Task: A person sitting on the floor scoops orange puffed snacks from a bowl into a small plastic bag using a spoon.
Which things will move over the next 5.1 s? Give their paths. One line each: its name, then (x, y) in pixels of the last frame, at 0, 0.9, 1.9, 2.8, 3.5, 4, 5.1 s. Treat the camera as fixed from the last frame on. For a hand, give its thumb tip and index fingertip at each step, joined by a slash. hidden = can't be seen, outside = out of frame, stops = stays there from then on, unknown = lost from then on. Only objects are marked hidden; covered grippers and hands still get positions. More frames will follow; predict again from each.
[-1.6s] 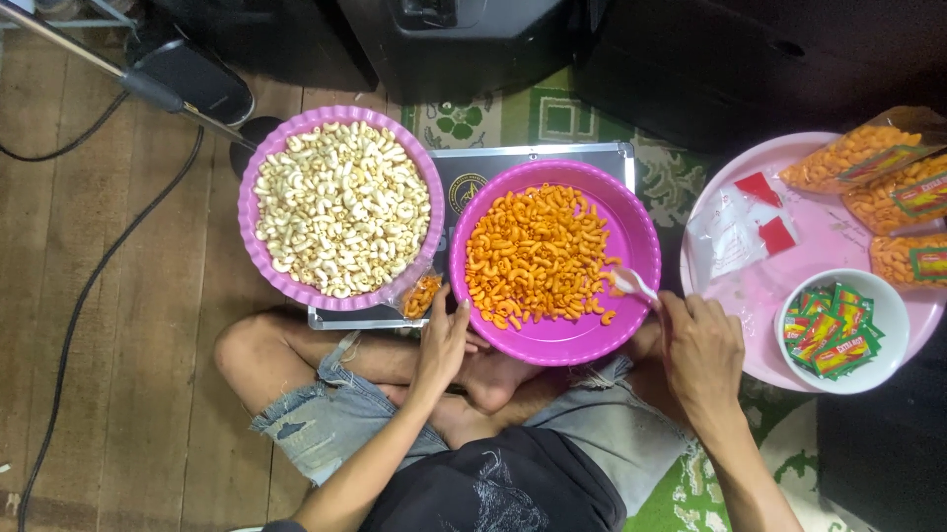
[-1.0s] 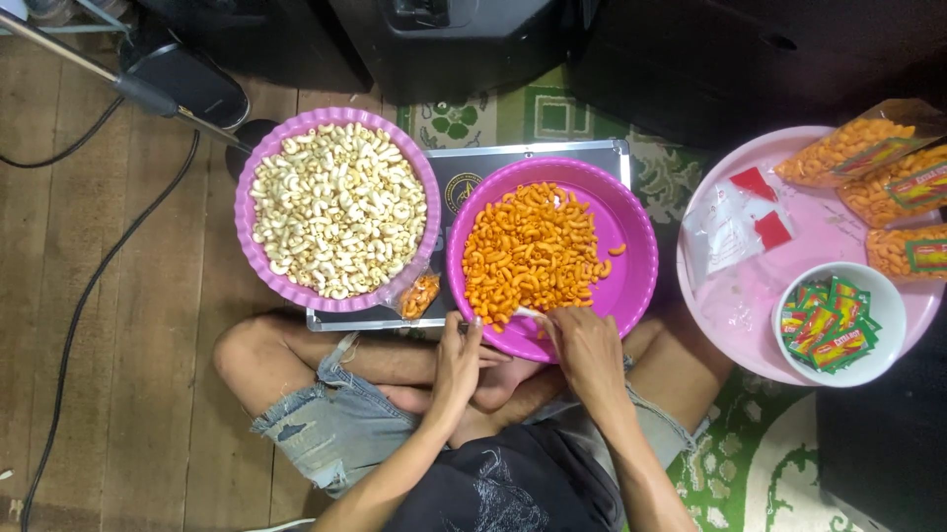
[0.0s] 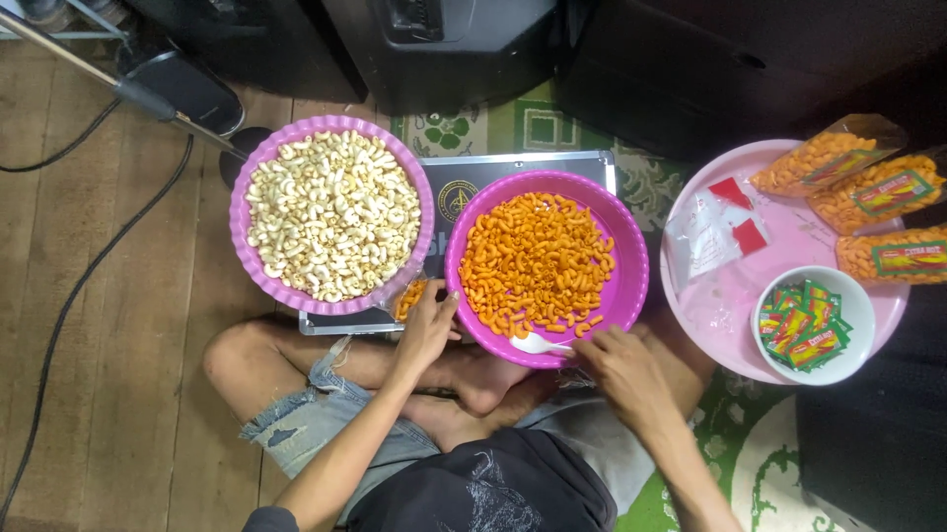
magenta bowl of orange puffed snacks: (546, 269) (562, 278) (557, 284) (557, 286) (562, 281) (561, 284) (556, 290)
white plastic spoon: (540, 344) (579, 338) (580, 329) (549, 286) (524, 340) (549, 295) (550, 298)
left hand: (454, 292)/(453, 285) (460, 302)/(452, 286) (472, 336)/(469, 331) (481, 352)/(489, 350) (463, 291)/(465, 291) (491, 355)/(497, 356) (485, 361)/(483, 347)
right hand: (584, 359)/(576, 350) (609, 355)/(613, 349) (621, 345)/(622, 345) (570, 313)/(576, 318) (553, 361)/(554, 339) (584, 324)/(584, 317) (584, 330)/(587, 320)

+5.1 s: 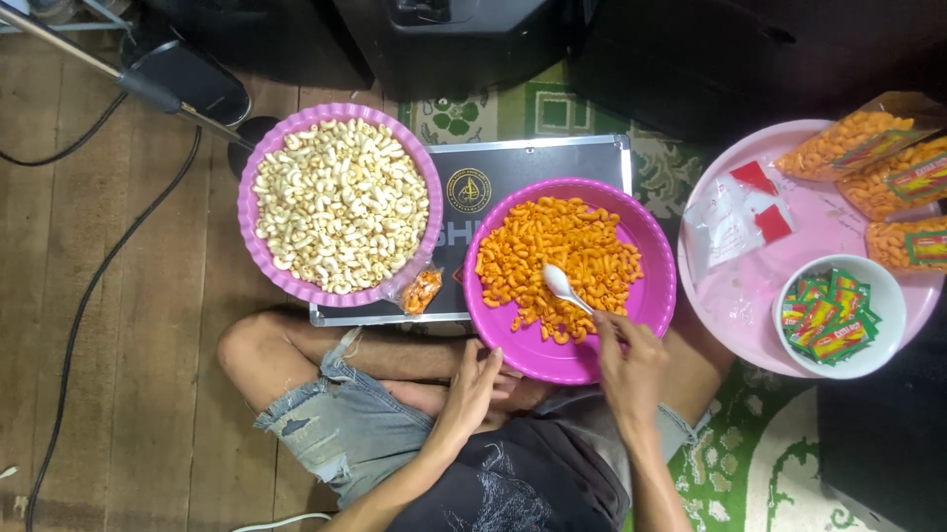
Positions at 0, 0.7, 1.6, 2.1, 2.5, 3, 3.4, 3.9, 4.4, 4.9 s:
magenta bowl of orange puffed snacks: (570, 281) (579, 277) (575, 284) (546, 256) (546, 258) (555, 264) (572, 272) (572, 269) (556, 265) (554, 266)
white plastic spoon: (564, 288) (519, 306) (542, 348) (549, 275) (586, 337) (524, 284) (600, 293) (551, 339) (553, 269) (590, 344)
left hand: (497, 352)/(494, 337) (484, 316)/(487, 314) (475, 273)/(476, 272) (488, 341)/(490, 331) (450, 288)/(448, 281) (477, 326)/(473, 317) (484, 325)/(482, 323) (469, 267)/(470, 261) (495, 343)/(499, 340) (461, 281)/(448, 257)
right hand: (598, 321)/(602, 311) (540, 324)/(547, 317) (575, 361)/(579, 356) (583, 301)/(582, 306) (633, 358)/(625, 341) (557, 304)/(558, 314) (636, 320)/(641, 322) (579, 349)/(577, 344) (581, 300)/(584, 305) (631, 374)/(634, 342)

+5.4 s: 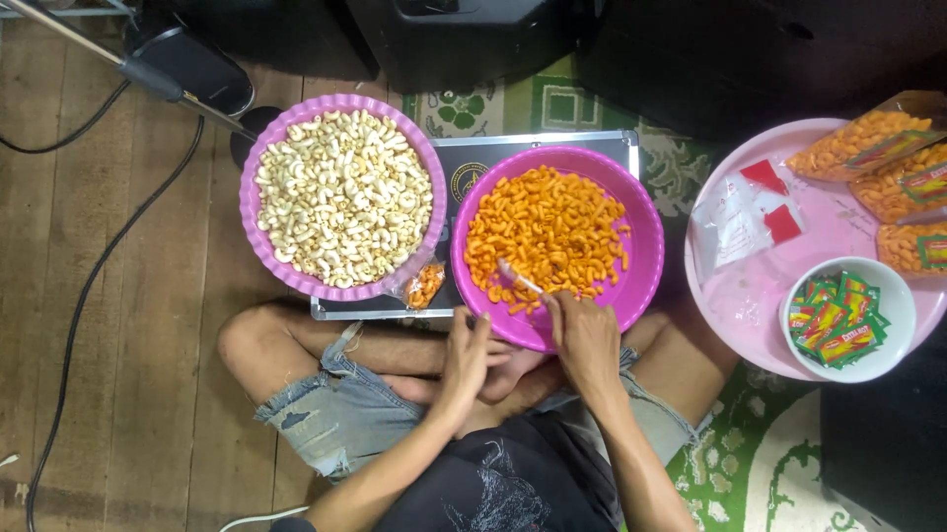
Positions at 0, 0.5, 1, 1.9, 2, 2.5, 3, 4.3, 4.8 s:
magenta bowl of orange puffed snacks: (556, 248) (564, 257) (565, 255) (576, 274) (574, 275) (552, 249) stops
white plastic spoon: (522, 279) (585, 313) (536, 321) (590, 343) (587, 351) (525, 292) (571, 309) (588, 308) (542, 326)
left hand: (483, 313)/(484, 312) (471, 307)/(457, 291) (469, 285)/(471, 283) (472, 277)/(463, 255) (472, 275)/(473, 266) (488, 332)/(494, 332) (456, 283)/(449, 277) (467, 279)/(454, 264) (453, 284)/(454, 280)
right hand: (549, 301)/(555, 310) (625, 335)/(628, 333) (563, 330)/(567, 332) (637, 368)/(633, 345) (630, 369)/(632, 351) (556, 310)/(559, 319) (615, 327)/(615, 320) (630, 329)/(631, 319) (565, 329)/(567, 326)

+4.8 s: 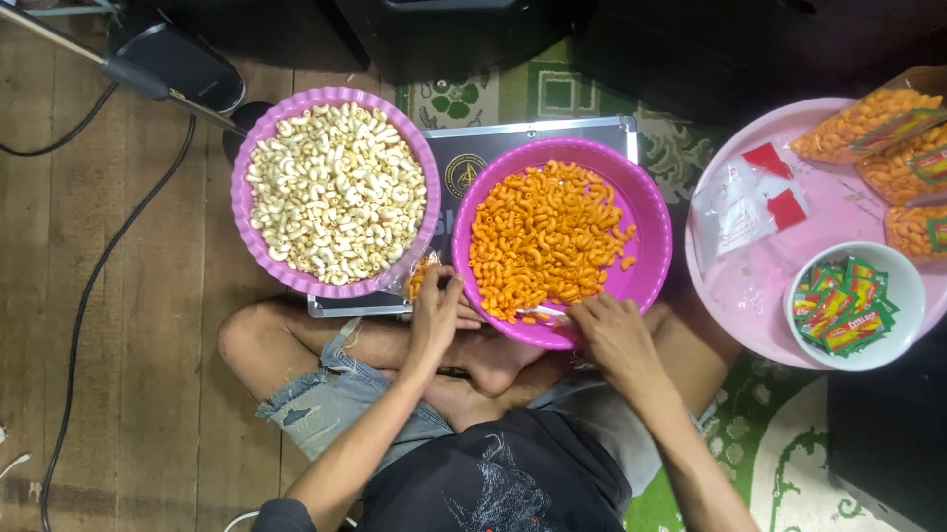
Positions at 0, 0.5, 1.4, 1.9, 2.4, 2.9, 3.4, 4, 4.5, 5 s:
white plastic spoon: (546, 318) (550, 250) (567, 257) (602, 317) (516, 295) (571, 304) (540, 311) (578, 281) (548, 310) (530, 256)
left hand: (455, 276)/(456, 272) (478, 308)/(486, 310) (483, 304)/(467, 277) (459, 275)/(457, 266) (464, 300)/(471, 299) (467, 289)/(461, 284) (465, 275)/(462, 265) (472, 290)/(472, 290) (457, 258)/(457, 249) (476, 314)/(484, 308)
right hand: (570, 321)/(572, 318) (576, 281)/(578, 298) (597, 289)/(595, 310) (647, 337)/(643, 328) (544, 309)/(550, 313) (611, 318)/(616, 315) (561, 320)/(566, 317) (617, 303)/(619, 301) (584, 318)/(586, 314) (567, 280)/(563, 287)

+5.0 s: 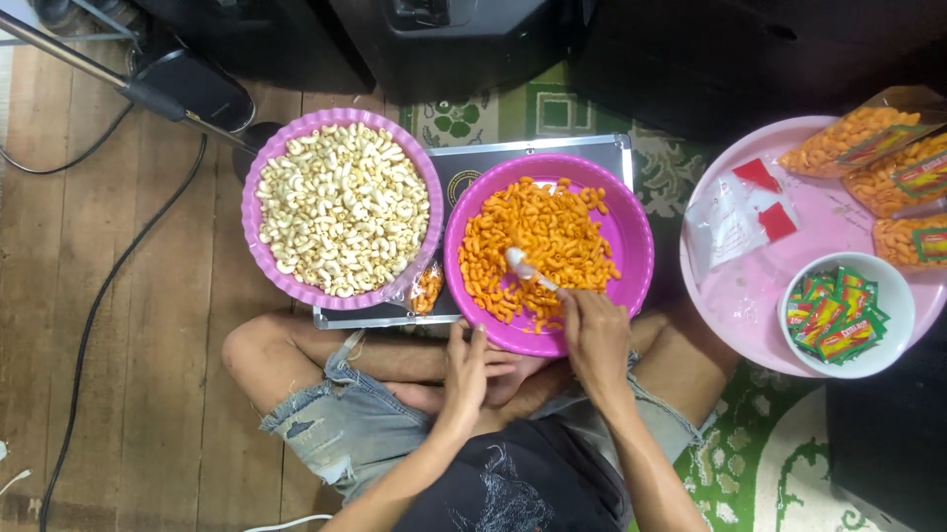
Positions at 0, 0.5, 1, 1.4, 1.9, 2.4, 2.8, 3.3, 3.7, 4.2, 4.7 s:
white plastic spoon: (528, 270) (584, 319) (529, 318) (553, 268) (583, 329) (528, 293) (572, 305) (536, 321) (526, 274) (597, 325) (528, 297)
left hand: (476, 327)/(483, 322) (462, 294)/(450, 280) (459, 282)/(460, 274) (490, 330)/(493, 326) (456, 277)/(453, 267) (481, 316)/(487, 313) (476, 306)/(462, 291) (457, 282)/(462, 278) (485, 328)/(495, 325) (471, 290)/(459, 277) (480, 315)/(485, 315)
right hand: (564, 294)/(560, 301) (627, 335)/(625, 329) (555, 327)/(558, 324) (586, 295)/(583, 305) (633, 356)/(621, 335) (559, 301)/(557, 306) (611, 322)/(612, 316) (564, 329)/(564, 325) (563, 296)/(565, 309) (632, 341)/(637, 335) (561, 311)/(567, 318)

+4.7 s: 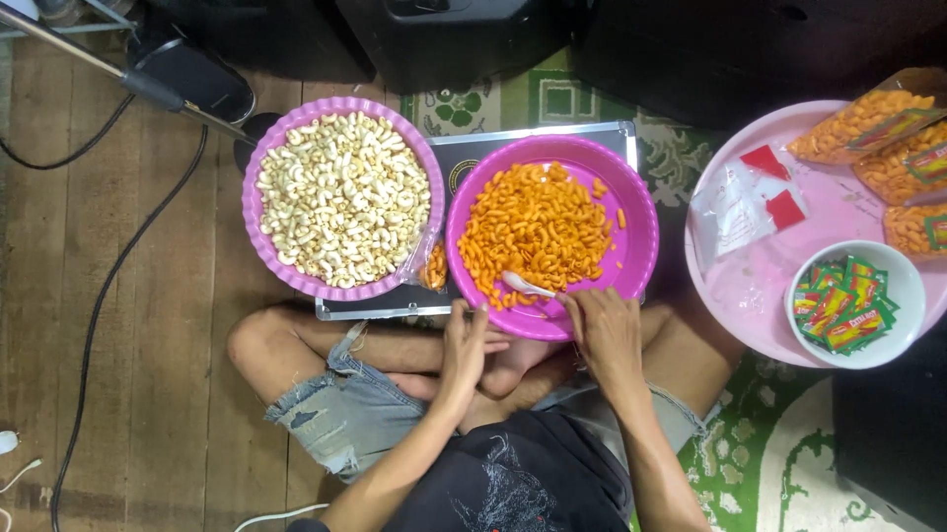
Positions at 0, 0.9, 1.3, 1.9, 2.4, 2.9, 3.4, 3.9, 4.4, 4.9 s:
magenta bowl of orange puffed snacks: (552, 238) (546, 242) (552, 247) (550, 242) (553, 250) (548, 251) (552, 245) (557, 244) (558, 247) (561, 256)
white plastic spoon: (527, 285) (587, 257) (568, 277) (574, 305) (561, 286) (597, 323) (540, 305) (574, 301) (527, 317) (566, 253)
left hand: (479, 305)/(483, 304) (461, 294)/(454, 279) (461, 297)/(462, 286) (495, 323)/(495, 324) (469, 310)/(471, 308) (454, 281)/(452, 274) (480, 314)/(484, 315) (471, 304)/(462, 296) (458, 282)/(459, 272) (492, 332)/(494, 324)
right hand: (560, 299)/(566, 306) (624, 285)/(627, 286) (606, 297)/(609, 296) (581, 304)/(592, 306) (601, 289)/(602, 309) (642, 339)/(637, 322) (570, 316)/(578, 321) (618, 320)/(616, 312) (562, 326)/(561, 327) (595, 285)/(599, 292)

